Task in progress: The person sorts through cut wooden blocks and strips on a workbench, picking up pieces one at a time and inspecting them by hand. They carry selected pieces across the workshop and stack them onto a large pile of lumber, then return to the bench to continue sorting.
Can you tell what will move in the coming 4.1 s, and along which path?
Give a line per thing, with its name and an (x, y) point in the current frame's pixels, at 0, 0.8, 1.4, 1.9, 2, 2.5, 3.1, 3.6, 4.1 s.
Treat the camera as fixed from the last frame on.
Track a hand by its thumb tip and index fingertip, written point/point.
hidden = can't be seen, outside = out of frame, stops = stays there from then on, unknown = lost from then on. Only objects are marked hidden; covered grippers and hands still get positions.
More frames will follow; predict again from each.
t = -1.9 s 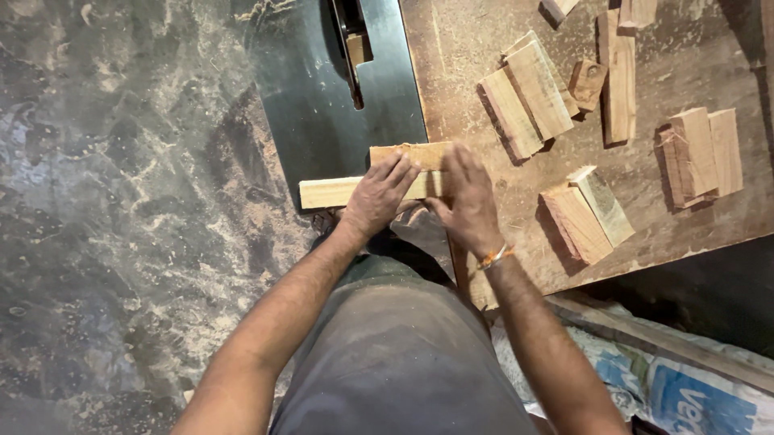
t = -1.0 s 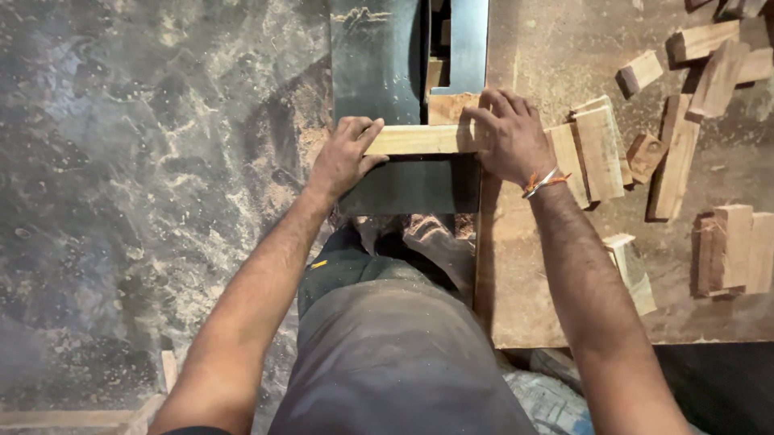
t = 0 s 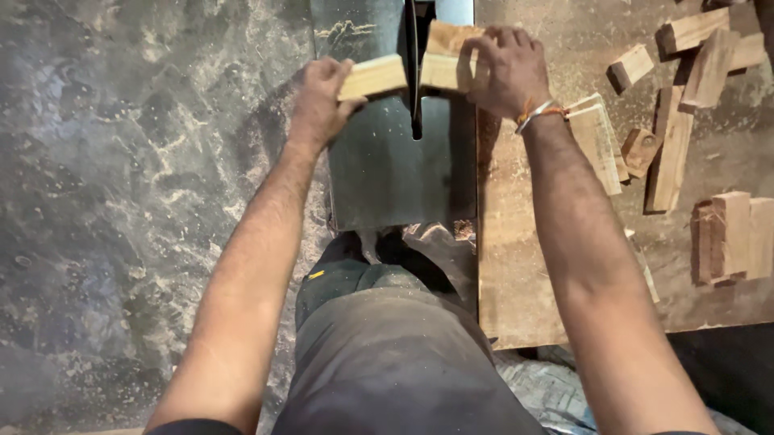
short brown wooden block: (457, 40) (478, 151) (492, 225) (491, 234) (501, 224) (542, 195) (546, 188) (544, 182) (613, 257)
pale wooden strip: (370, 79) (452, 230) (515, 256) stops
pale sawn wooden piece: (445, 73) (596, 135) (601, 145) (601, 145) (601, 145) (595, 151) (587, 160) (600, 167) (600, 171)
left hand: (373, 99)/(359, 52) (438, 248)/(438, 213) (503, 214)/(504, 206) (500, 220)/(503, 210) (512, 207)/(514, 196) (558, 178)/(556, 170) (564, 181)/(547, 171) (558, 177)/(549, 167) (617, 265)/(617, 266)
right hand: (474, 86)/(462, 40) (559, 172)/(612, 145) (593, 181)/(622, 168) (564, 165)/(621, 146) (571, 162)/(620, 145) (602, 172)/(617, 151) (584, 178)/(597, 154) (596, 188)/(614, 174) (601, 280)/(609, 266)

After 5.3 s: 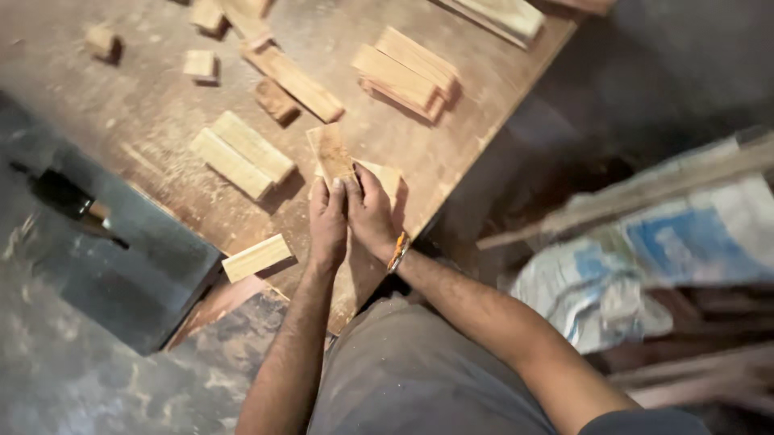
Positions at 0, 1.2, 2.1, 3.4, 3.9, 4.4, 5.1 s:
short brown wooden block: (334, 160) (322, 147) (199, 403) outside outside outside outside
left hand: (336, 182)/(344, 171) (321, 151)/(323, 136) (211, 430)/(200, 407) outside outside outside outside
right hand: (348, 180)/(350, 163) (334, 140)/(329, 118) (226, 401)/(205, 385) outside outside outside outside

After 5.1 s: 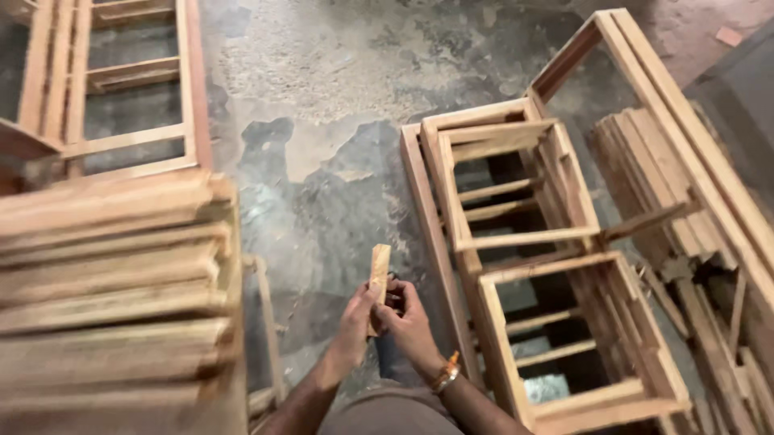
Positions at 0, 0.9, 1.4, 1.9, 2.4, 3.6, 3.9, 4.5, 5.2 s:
short brown wooden block: (379, 284) outside outside outside outside outside outside outside outside
left hand: (371, 285)/(387, 284) outside outside outside outside outside outside outside outside
right hand: (377, 304)/(382, 289) outside outside outside outside outside outside outside outside

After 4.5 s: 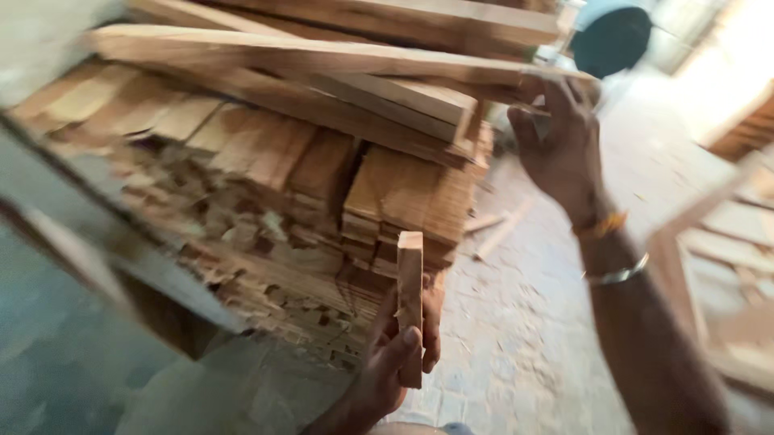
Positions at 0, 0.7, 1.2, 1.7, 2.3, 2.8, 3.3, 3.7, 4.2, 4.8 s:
short brown wooden block: (410, 309) (466, 308) (468, 323) (500, 283) (518, 215) (543, 168) (621, 137) (622, 105) (630, 106) (633, 131)
long plank with dark bark edge: (345, 58) (455, 63) (341, 27) (434, 68) (457, 96) stops
left hand: (410, 326)/(425, 285) (492, 321)/(455, 277) (491, 332)/(463, 301) (526, 290)/(485, 258) (543, 225)/(508, 199) (577, 171)/(518, 154) (656, 134)/(597, 136) (645, 102)/(598, 97) (651, 102)/(614, 104) (646, 123)/(619, 128)
right hand: (515, 110)/(527, 79) (473, 87)/(469, 71) (387, 91)/(383, 80) (485, 130)/(470, 72) (516, 23)/(514, 1) outside outside outside/(701, 10) outside outside

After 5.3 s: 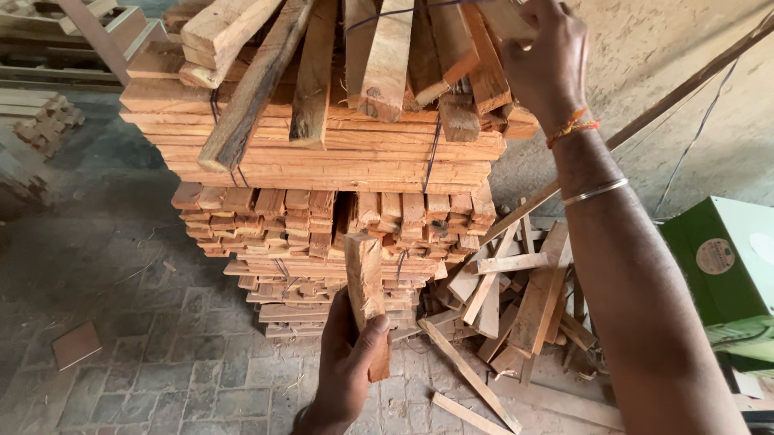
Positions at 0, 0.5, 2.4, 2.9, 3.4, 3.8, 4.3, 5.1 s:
short brown wooden block: (368, 306) (381, 301) (278, 318) (339, 281) (374, 275) (347, 263) (356, 268) (335, 268)
reddish medium-length plank: (505, 19) (517, 67) (253, 244) (332, 230) (375, 242) (382, 293) (398, 320) (389, 340)
long wide tan plank: hidden hidden (479, 38) (509, 123) (516, 211) (510, 241) (499, 252) (400, 252)
left hand: (378, 319)/(375, 290) (390, 315)/(392, 293) (303, 355)/(287, 299) (351, 310)/(345, 275) (388, 297)/(381, 265) (350, 279)/(358, 261) (353, 280)/(368, 252) (324, 279)/(354, 256)
right hand: (517, 39)/(525, 17) (532, 131)/(547, 119) unknown

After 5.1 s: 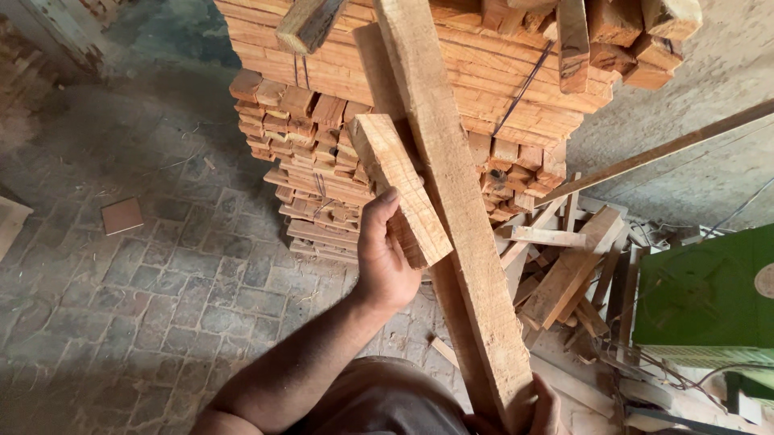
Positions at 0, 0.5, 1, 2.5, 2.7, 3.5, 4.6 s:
short brown wooden block: (402, 191) (431, 213) (405, 178) (352, 191) (343, 190) (353, 177) (332, 214)
reddish medium-length plank: (445, 278) (473, 322) (437, 153) (383, 111) (372, 110) (385, 110) (372, 172)
long wide tan plank: (457, 193) (457, 174) (392, 106) (333, 79) (317, 74) (338, 64) (344, 114)
long narrow rough plank: hidden hidden hidden hidden outside (640, 22) (545, 258)
left hand: (390, 199)/(422, 183) (435, 244)/(455, 201) (419, 215)/(421, 176) (360, 226)/(362, 174) (353, 225)/(352, 174) (354, 206)/(367, 162) (324, 248)/(360, 203)
right hand: (474, 404)/(533, 372) (479, 381)/(526, 348) (473, 342)/(515, 294) unknown

